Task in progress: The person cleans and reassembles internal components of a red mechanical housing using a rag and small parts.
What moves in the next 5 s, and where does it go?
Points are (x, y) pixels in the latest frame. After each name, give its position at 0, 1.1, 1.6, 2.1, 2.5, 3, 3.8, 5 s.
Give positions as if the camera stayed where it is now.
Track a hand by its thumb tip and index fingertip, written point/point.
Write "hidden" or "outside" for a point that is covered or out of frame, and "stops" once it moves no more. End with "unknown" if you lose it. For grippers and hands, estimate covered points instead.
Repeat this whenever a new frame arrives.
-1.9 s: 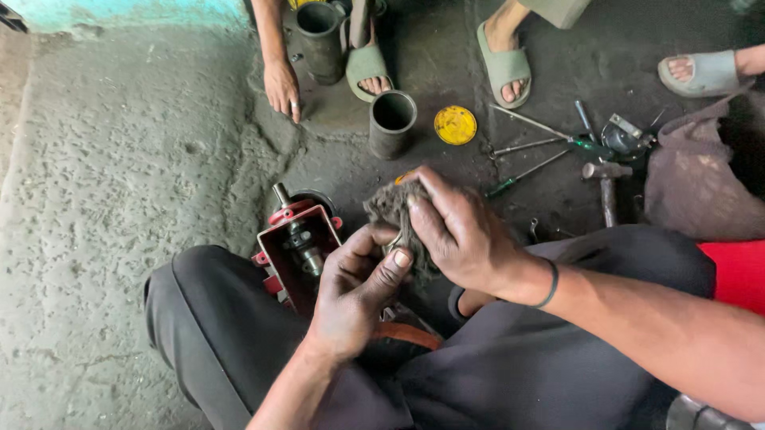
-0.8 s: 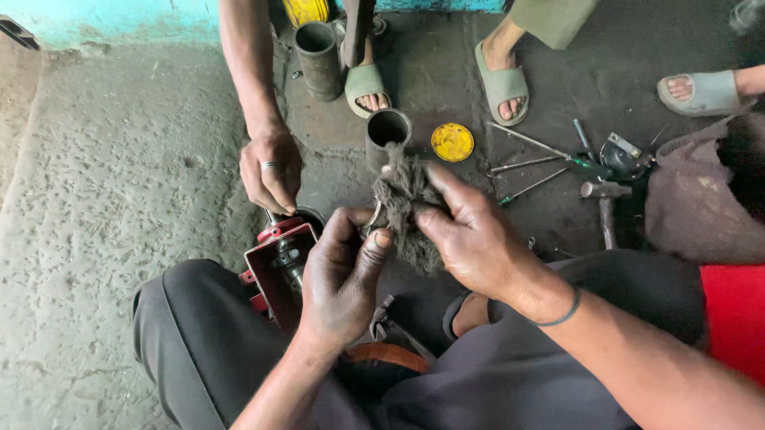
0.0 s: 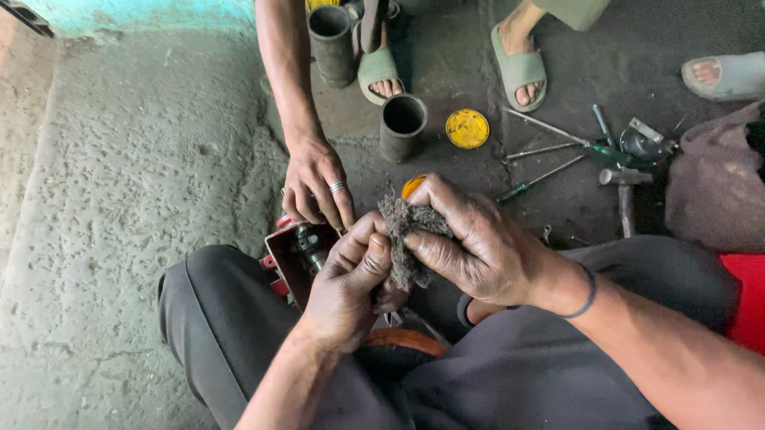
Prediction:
dirty grey rag: (409, 236) (411, 252) (456, 181) (396, 222) (449, 186) (412, 203) (459, 176) (418, 211)
curved metal connecting rod cap: hidden (377, 254) (394, 254) (394, 258) (397, 250) (411, 256) (404, 252) (369, 242)
left hand: (386, 241)/(398, 247) (386, 262)/(393, 260) (375, 263)/(393, 266) (399, 268)/(403, 265) (388, 269)/(399, 267) (410, 275)/(404, 269) (412, 277)/(403, 262) (334, 255)/(371, 258)
right hand: (412, 245)/(412, 218) (409, 241)/(409, 212) (451, 191)/(431, 163) (403, 226)/(408, 218) (471, 157)/(421, 156) (411, 188)/(404, 196) (453, 143)/(427, 145) (415, 216)/(382, 202)

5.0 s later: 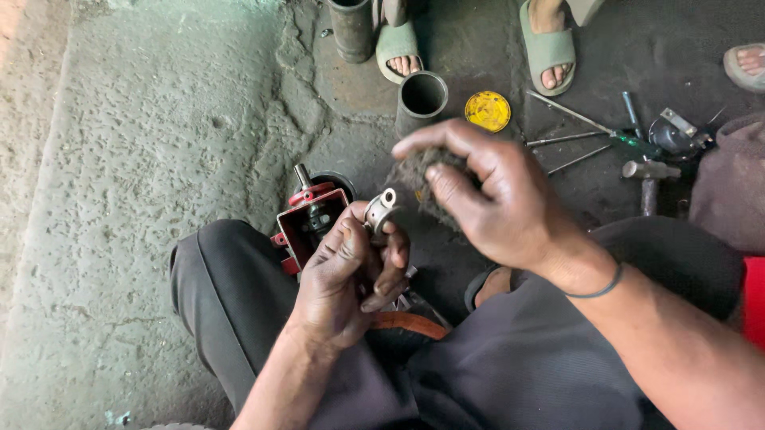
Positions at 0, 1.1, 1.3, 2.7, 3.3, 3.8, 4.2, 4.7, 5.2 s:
dirty grey rag: (433, 179) (478, 146) (457, 227) (494, 301) (509, 269) (489, 246) (494, 270) (455, 238) (477, 213)
curved metal connecting rod cap: (380, 210) (410, 223) (384, 208) (464, 305) (463, 263) (447, 234) (490, 233) (447, 235) (470, 207)
small steel bolt: hidden hidden hidden hidden hidden hidden hidden (403, 209) (421, 190)
left hand: (344, 222)/(382, 227) (420, 275)/(412, 239) (406, 254)/(392, 221) (446, 319)/(451, 322) (360, 215)/(365, 224) (347, 200)/(346, 200) (347, 169)/(356, 180) (371, 168)/(391, 173) (390, 180)/(399, 176)
right hand: (429, 184)/(395, 169) (466, 123)/(443, 116) (424, 174)/(425, 188) (472, 309)/(462, 295) (477, 263)/(465, 253) (463, 232)/(454, 219) (471, 185)/(463, 228) (414, 240)/(421, 219) (434, 207)/(437, 187)

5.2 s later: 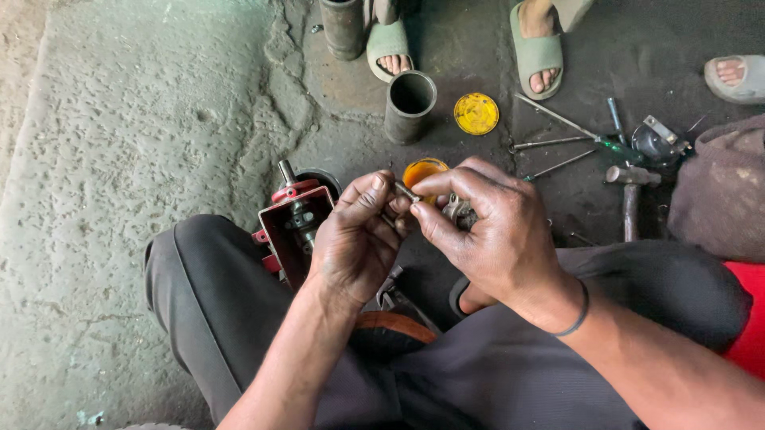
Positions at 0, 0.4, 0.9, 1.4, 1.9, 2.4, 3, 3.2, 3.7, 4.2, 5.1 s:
dirty grey rag: (461, 215) (455, 221) (470, 217) (543, 184) (542, 174) (500, 168) (455, 168) (455, 185) (520, 116) (491, 124) (439, 192)
curved metal connecting rod cap: (454, 209) (447, 216) (463, 212) (541, 179) (540, 171) (445, 187) (421, 187) (429, 190) (453, 200) (453, 200) (412, 217)
left hand: (376, 180)/(386, 176) (386, 182)/(390, 179) (416, 195)/(417, 184) (436, 200)/(435, 199) (413, 208)/(419, 217) (432, 151)/(473, 173) (425, 202)/(408, 140) (440, 208)/(416, 130) (450, 220)/(419, 140) (450, 223)/(422, 139) (411, 230)/(417, 149)
right hand: (419, 208)/(422, 188) (417, 212)/(422, 196) (427, 208)/(443, 195) (494, 187)/(521, 174) (494, 170)/(517, 162) (459, 166)/(477, 153) (486, 167)/(474, 128) (433, 205)/(424, 172) (531, 90)/(515, 89) (487, 106)/(470, 106) (436, 190)/(411, 179)

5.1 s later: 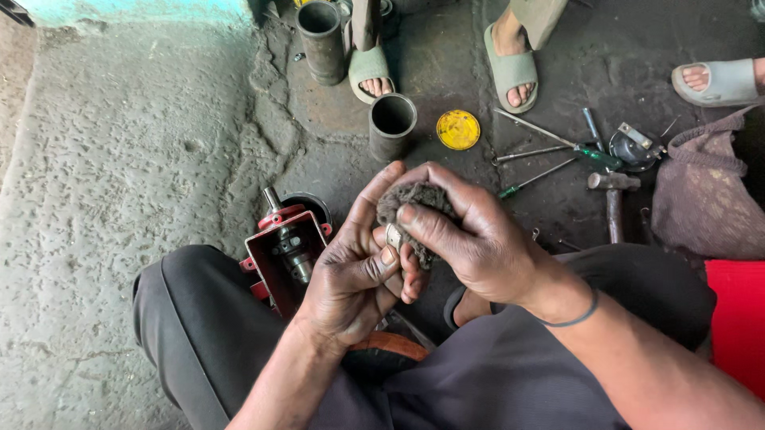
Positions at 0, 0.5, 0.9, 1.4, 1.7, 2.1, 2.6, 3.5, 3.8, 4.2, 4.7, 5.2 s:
dirty grey rag: (416, 213) (445, 165) (377, 216) (459, 147) (380, 225) (376, 235) (336, 232) (382, 226) (317, 215) (350, 220) (327, 210) (356, 240)
curved metal connecting rod cap: (393, 236) (388, 205) (377, 202) (363, 197) (373, 204) (383, 212) (397, 222) (398, 231) (395, 212) (385, 221) (363, 207) (375, 217)
left hand: (391, 251)/(396, 170) (345, 200)/(385, 176) (330, 191)/(383, 176) (291, 190)/(364, 164) (383, 212)/(396, 189) (383, 222)/(382, 207) (315, 187)/(323, 191) (368, 203)/(385, 199) (301, 183)/(321, 173) (374, 225)/(375, 203) (297, 184)/(339, 186) (373, 238)/(362, 226)
right hand: (412, 211)/(389, 201) (468, 141)/(438, 137) (397, 233)/(385, 194) (437, 184)/(435, 152) (429, 187)/(407, 137) (400, 228)/(398, 222) (409, 210)/(418, 230) (399, 222)/(409, 218) (413, 198)/(413, 224) (390, 211)/(395, 209) (376, 215)/(386, 205) (384, 215)/(382, 248)

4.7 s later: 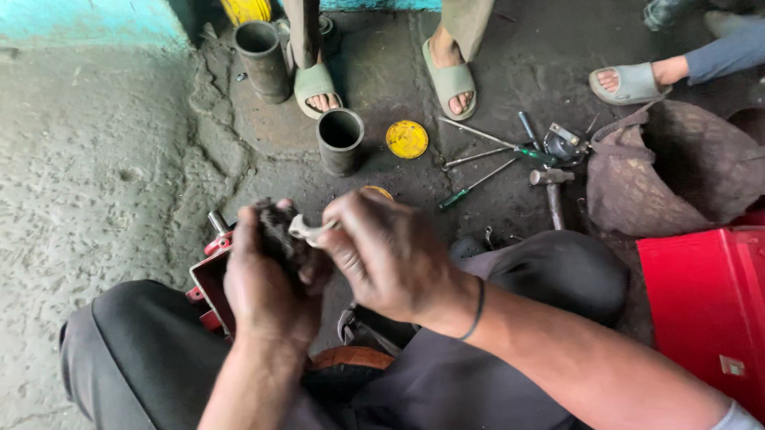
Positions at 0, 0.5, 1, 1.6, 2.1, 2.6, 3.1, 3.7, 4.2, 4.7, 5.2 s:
dirty grey rag: (280, 233) (308, 262) (269, 245) (333, 242) (339, 246) (365, 265) (265, 216) (277, 243) (306, 245) (314, 242) (273, 243)
curved metal connecting rod cap: (308, 229) (323, 238) (336, 245) (335, 245) (374, 240) (366, 236) (358, 232) (323, 238) (313, 262) stops
left hand: (245, 209)/(290, 207) (325, 258)/(313, 246) (232, 205)/(284, 207) (300, 212)/(329, 226) (363, 251)/(346, 230) (281, 262)/(317, 214) (230, 215)/(251, 201) (247, 205)/(278, 223) (279, 217)/(316, 218) (329, 252)/(327, 199) (254, 215)/(274, 204)
right hand: (321, 236)/(333, 224) (334, 234)/(337, 267) (349, 249)/(355, 257) (327, 265)/(361, 249) (386, 203)/(379, 246) (378, 214)/(380, 249) (393, 199)/(357, 244) (341, 252)/(332, 267) (321, 287)/(335, 273) (336, 246)/(325, 226) (332, 283)/(319, 281)

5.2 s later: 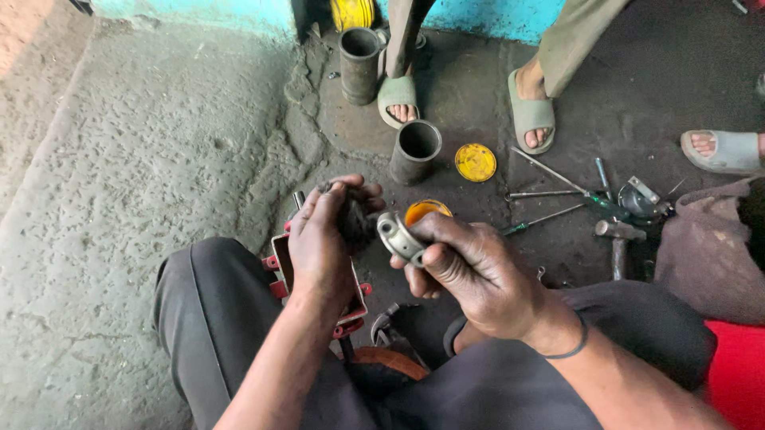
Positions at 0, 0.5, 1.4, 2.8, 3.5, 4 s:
dirty grey rag: (354, 220) (364, 249) (440, 244) (427, 238) (425, 242) (427, 233)
curved metal connecting rod cap: (402, 239) (401, 225) (360, 223) (415, 259) (403, 262) (395, 263)
left hand: (343, 190)/(362, 184) (401, 247)/(399, 221) (346, 218)/(370, 214) (384, 239)/(430, 273) (386, 251)/(420, 274) (373, 243)/(405, 270)
right hand: (425, 262)/(402, 260) (402, 257)/(414, 224) (452, 253)/(449, 233) (420, 238)/(419, 216) (396, 243)/(392, 236) (411, 240)/(417, 200)

